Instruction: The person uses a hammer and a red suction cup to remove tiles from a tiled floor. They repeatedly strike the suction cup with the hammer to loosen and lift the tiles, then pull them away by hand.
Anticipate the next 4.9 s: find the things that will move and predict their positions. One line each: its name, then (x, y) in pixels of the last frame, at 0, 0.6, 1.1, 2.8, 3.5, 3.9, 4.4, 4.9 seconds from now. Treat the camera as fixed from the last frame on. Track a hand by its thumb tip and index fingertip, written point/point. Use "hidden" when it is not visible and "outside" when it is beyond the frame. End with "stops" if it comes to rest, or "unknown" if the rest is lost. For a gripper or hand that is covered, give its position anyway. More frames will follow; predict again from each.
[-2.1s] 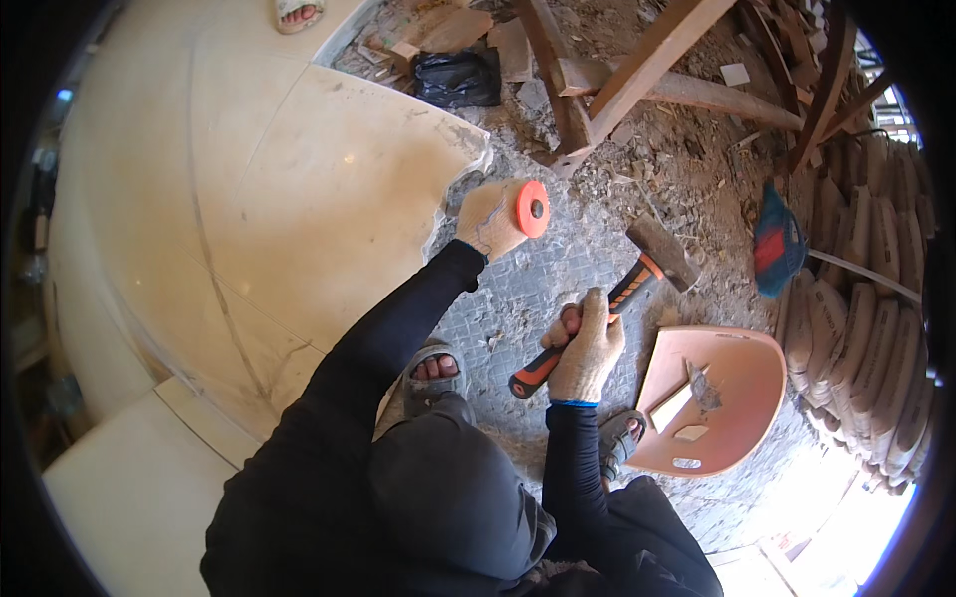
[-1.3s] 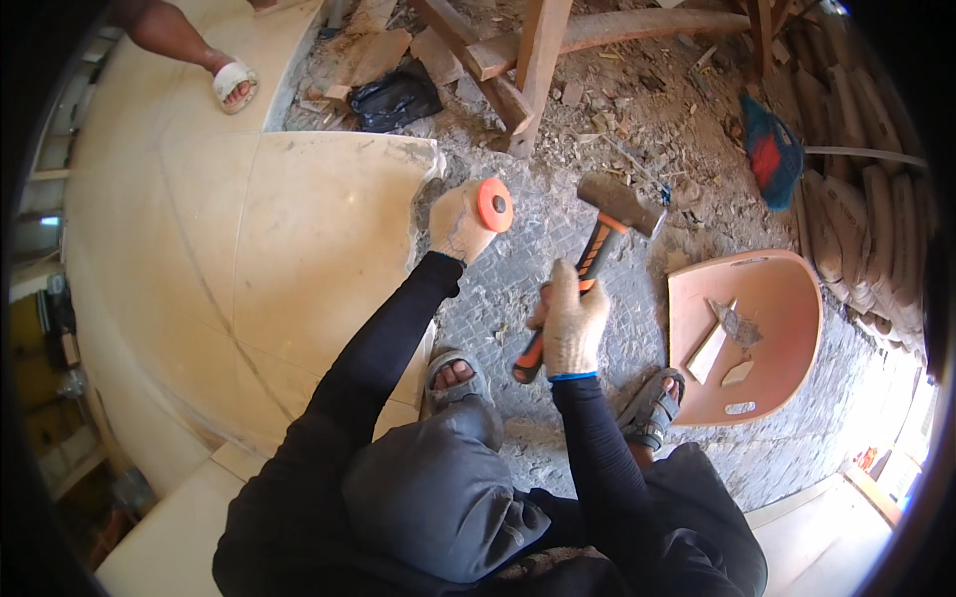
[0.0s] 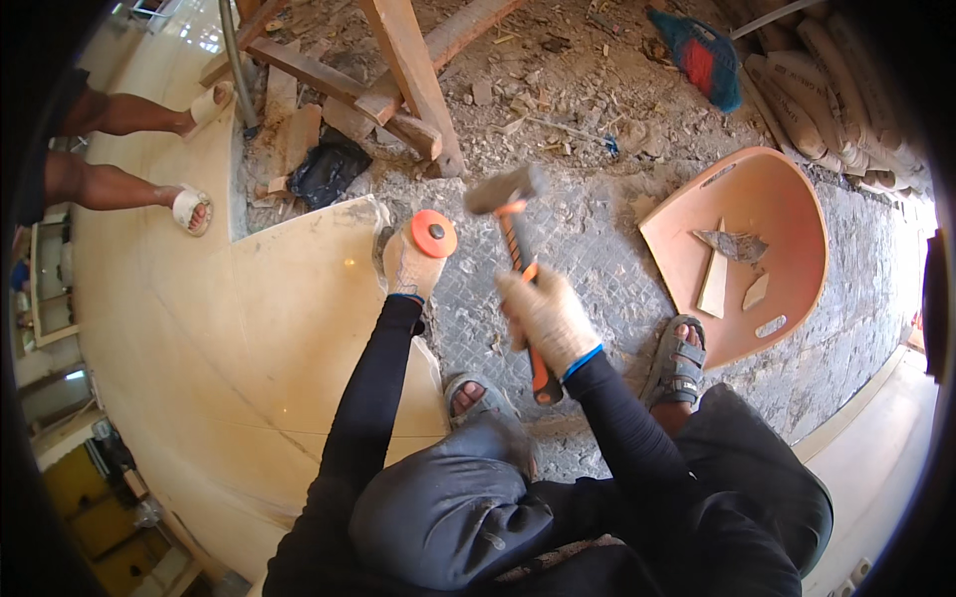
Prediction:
hammer with orange and black handle: (521, 266) (514, 267) (486, 282) (515, 272) (490, 287) (624, 215) (626, 225) (531, 267)
right hand: (500, 277)/(511, 293) (493, 287)/(500, 300) (465, 300)/(478, 313) (503, 256)/(500, 282) (476, 284)/(488, 302) (585, 202)/(581, 239) (597, 208)/(598, 239) (510, 264)/(520, 284)

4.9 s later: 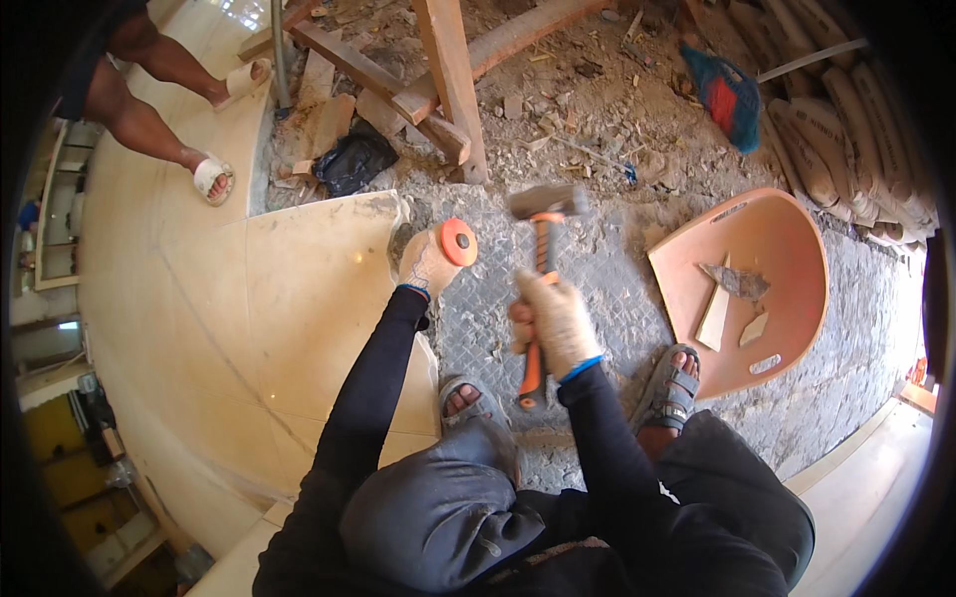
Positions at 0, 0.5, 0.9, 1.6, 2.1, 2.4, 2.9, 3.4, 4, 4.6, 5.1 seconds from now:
chisel with red-orange grip and round guard: (451, 245) (456, 245) (455, 245) (454, 245) (442, 246) (433, 254) (461, 280) (443, 268) stops
hammer with orange and black handle: (542, 278) (498, 294) (627, 245) (583, 270) (729, 238) (496, 315) (478, 293) (471, 315) (429, 337) stops
grey mortar-backed tile fragment: hidden hidden hidden hidden hidden hidden (374, 286) (378, 277) (379, 281) (402, 286) (504, 281)
left hand: (465, 250)/(455, 239) (471, 259)/(458, 244) (462, 250)/(454, 236) (461, 247)/(455, 237) (449, 245)/(447, 238) (445, 261)/(445, 254) (462, 275)/(460, 266) (398, 284)/(361, 277) (394, 286)/(364, 279) (417, 302)/(399, 281) (402, 266)/(388, 251)
right hand: (523, 272)/(530, 293) (475, 303)/(484, 318) (620, 227)/(607, 258) (564, 261)/(558, 287) (582, 228)/(571, 253) (460, 311)/(472, 326) (545, 260)/(552, 274) (507, 312)/(525, 328) (488, 303)/(500, 306) (466, 313)/(472, 312) (542, 266)/(528, 263)

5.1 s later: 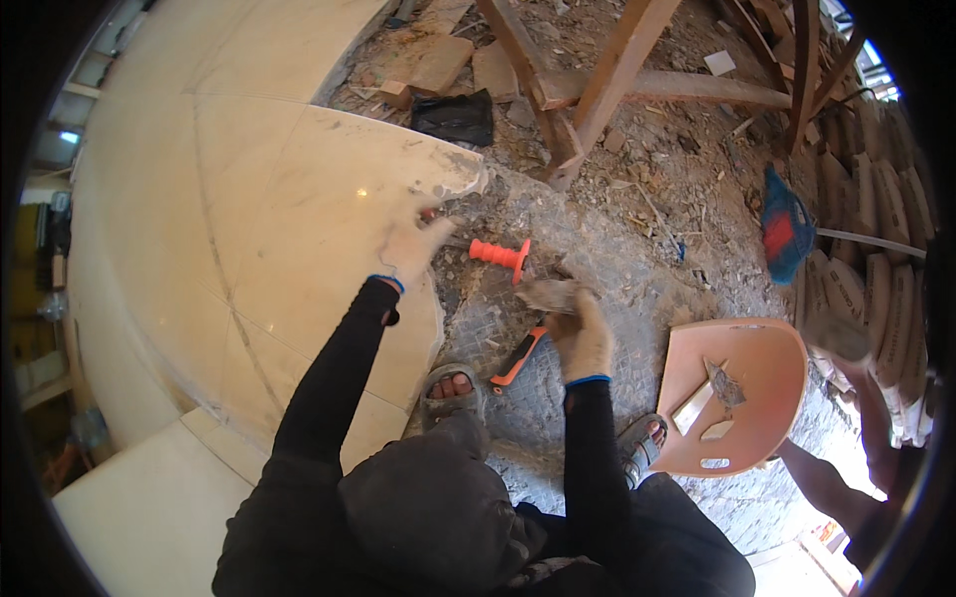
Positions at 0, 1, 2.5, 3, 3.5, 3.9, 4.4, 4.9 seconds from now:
chisel with red-orange grip and round guard: (499, 255) (499, 255) (438, 214) (482, 245) (507, 244) (510, 255) stops
hammer with orange and black handle: (533, 337) (533, 337) (564, 329) (569, 331) (596, 292) (629, 308) (652, 320) (663, 317)
grey mortar-backed tile fragment: (547, 294) (597, 311) hidden hidden hidden hidden hidden hidden
left hand: (454, 232)/(444, 210) (605, 327)/(609, 307) (461, 221)/(455, 214) (499, 251)/(493, 238) (516, 243)/(509, 235) (522, 254)/(517, 249) (515, 261)/(510, 251) (515, 263)/(512, 249)
right hand: (585, 297)/(572, 287) (586, 326)/(581, 304) (560, 305)/(548, 314) (562, 309)/(560, 320) (577, 288)/(576, 299) (608, 296)/(599, 312) (627, 298)/(615, 319) (638, 293)/(624, 316)

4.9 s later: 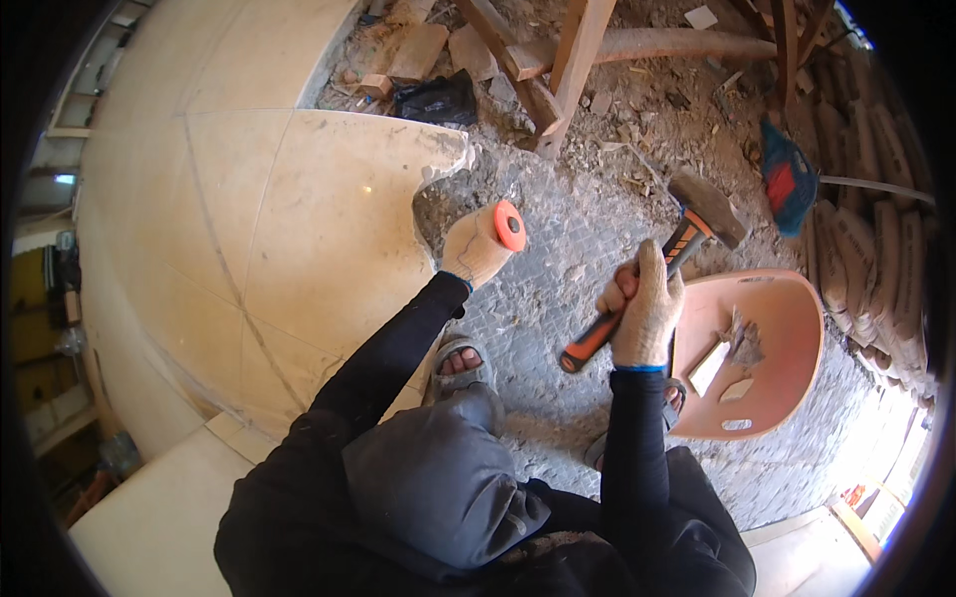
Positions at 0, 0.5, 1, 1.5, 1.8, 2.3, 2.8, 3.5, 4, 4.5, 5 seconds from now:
chisel with red-orange grip and round guard: (503, 228) (502, 229) (503, 229) (501, 230) (500, 230) (491, 235) (523, 266) (522, 246) stops
hammer with orange and black handle: (657, 269) (666, 267) (671, 266) (670, 269) (565, 297) (549, 302) (609, 286) (568, 304) stops
cream tile shard: hidden hidden hidden hidden hidden (407, 224) (407, 224) (396, 210) (515, 236) (674, 277) (745, 337)
left hand: (512, 234)/(507, 220) (510, 235)/(505, 224) (509, 234)/(504, 222) (509, 234)/(503, 225) (512, 239)/(506, 229) (505, 246)/(496, 234) (515, 261)/(514, 246) (412, 226)/(376, 231) (511, 253)/(487, 233) (531, 268)/(521, 205) (520, 269)/(522, 228)
right hand: (632, 249)/(621, 273) (647, 240)/(635, 266) (655, 238)/(645, 262) (649, 240)/(645, 262) (540, 284)/(546, 301) (526, 292)/(532, 311) (595, 264)/(597, 280) (556, 300)/(568, 312) (539, 250)/(531, 250) (682, 282)/(672, 278) (557, 286)/(587, 292)

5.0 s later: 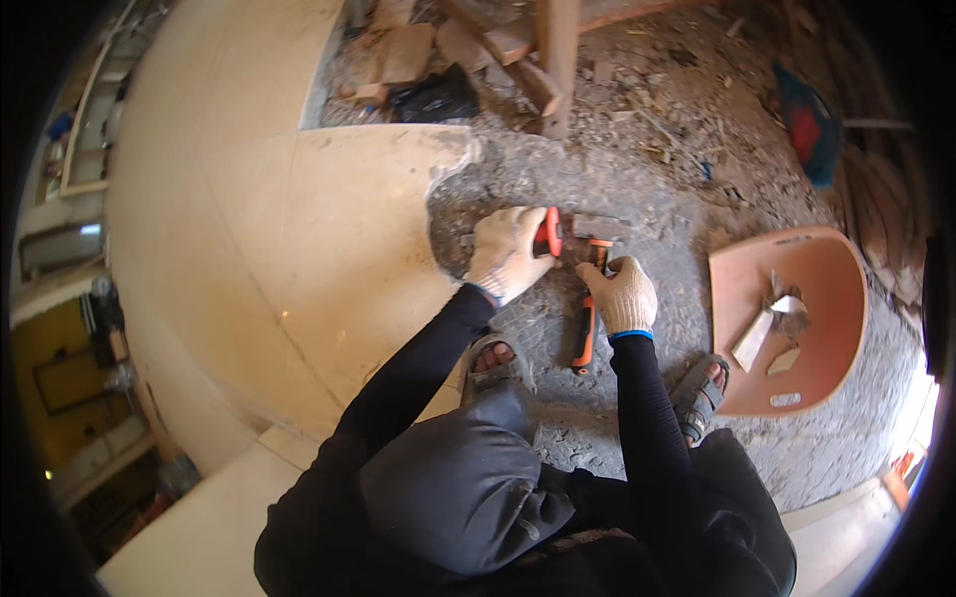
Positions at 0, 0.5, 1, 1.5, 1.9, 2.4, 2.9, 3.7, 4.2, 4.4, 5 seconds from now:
chisel with red-orange grip and round guard: (544, 233) (506, 242) (500, 232) (497, 223) (495, 224) (495, 225) (494, 225) (494, 225) (494, 229) (495, 231) (504, 233)
hammer with orange and black handle: (593, 287) (599, 292) (597, 278) (564, 276) (671, 235) (660, 251) (625, 261) (693, 253) (676, 261) (544, 288) (559, 289)
left hand: (544, 256)/(540, 214) (521, 243)/(512, 229) (512, 229)/(505, 218) (511, 224)/(505, 211) (505, 224)/(499, 213) (502, 222)/(498, 210) (502, 223)/(497, 215) (501, 223)/(497, 214) (501, 228)/(496, 216) (499, 233)/(497, 216) (508, 230)/(505, 225)
right hand: (585, 270)/(618, 272) (587, 270)/(604, 272) (603, 238)/(600, 259) (559, 254)/(556, 272) (666, 217)/(651, 240) (650, 226)/(640, 249) (614, 234)/(611, 256) (683, 225)/(670, 240) (651, 225)/(637, 245) (529, 276)/(536, 291) (540, 269)/(544, 284)

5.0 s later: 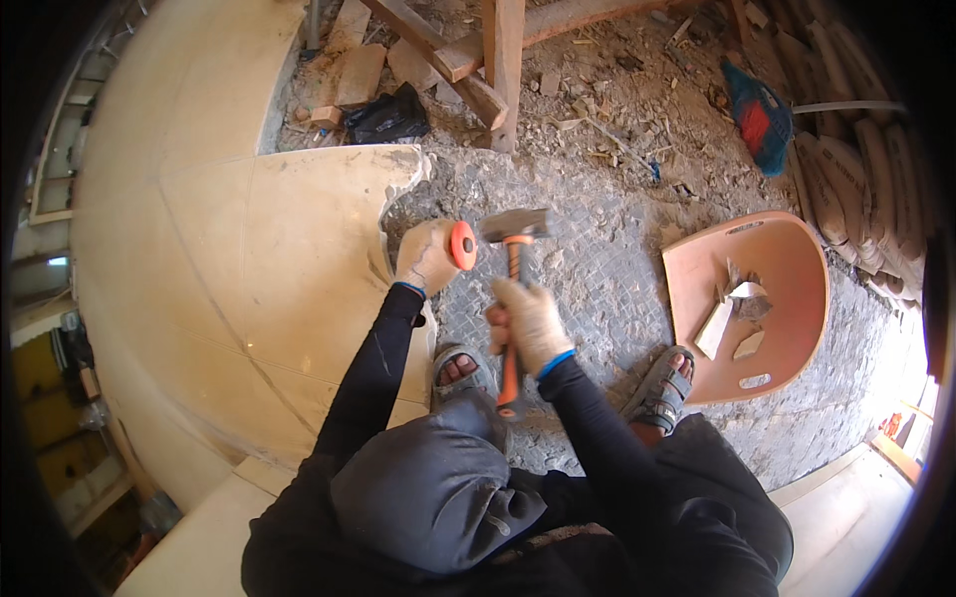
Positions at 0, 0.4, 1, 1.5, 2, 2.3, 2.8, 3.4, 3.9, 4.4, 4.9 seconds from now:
chisel with red-orange grip and round guard: (457, 246) (454, 243) (448, 244) (448, 244) (448, 244) (448, 244) (448, 244) (453, 246) (400, 237) (412, 248) (362, 241)
hammer with orange and black handle: (514, 296) (651, 242) (533, 294) (541, 290) (541, 290) (541, 290) (541, 290) (543, 292) (543, 293) (534, 276) (534, 276)
curved cream tile shard: (379, 257) (379, 257) (386, 256) (519, 235) (650, 254) hidden hidden hidden hidden hidden hidden
small grey tile chip: hidden hidden hidden (396, 243) (459, 248) (485, 253) (497, 257) hidden hidden hidden hidden
left hand: (462, 244)/(458, 240) (462, 247)/(455, 236) (396, 271)/(370, 265) (384, 258)/(385, 256) (463, 250)/(459, 240) (481, 258)/(470, 238) (493, 275)/(484, 252) (453, 270)/(455, 226) (418, 248)/(411, 233) (437, 248)/(434, 247) (385, 226)/(382, 235)
right hand: (494, 278)/(500, 292) (650, 207)/(647, 222) (522, 277)/(523, 294) (514, 245)/(527, 240) (665, 248)/(650, 244) (597, 248)/(588, 238) (500, 268)/(490, 266) (531, 277)/(559, 269) (526, 281)/(542, 282) (517, 285)/(541, 268) (487, 326)/(488, 316)

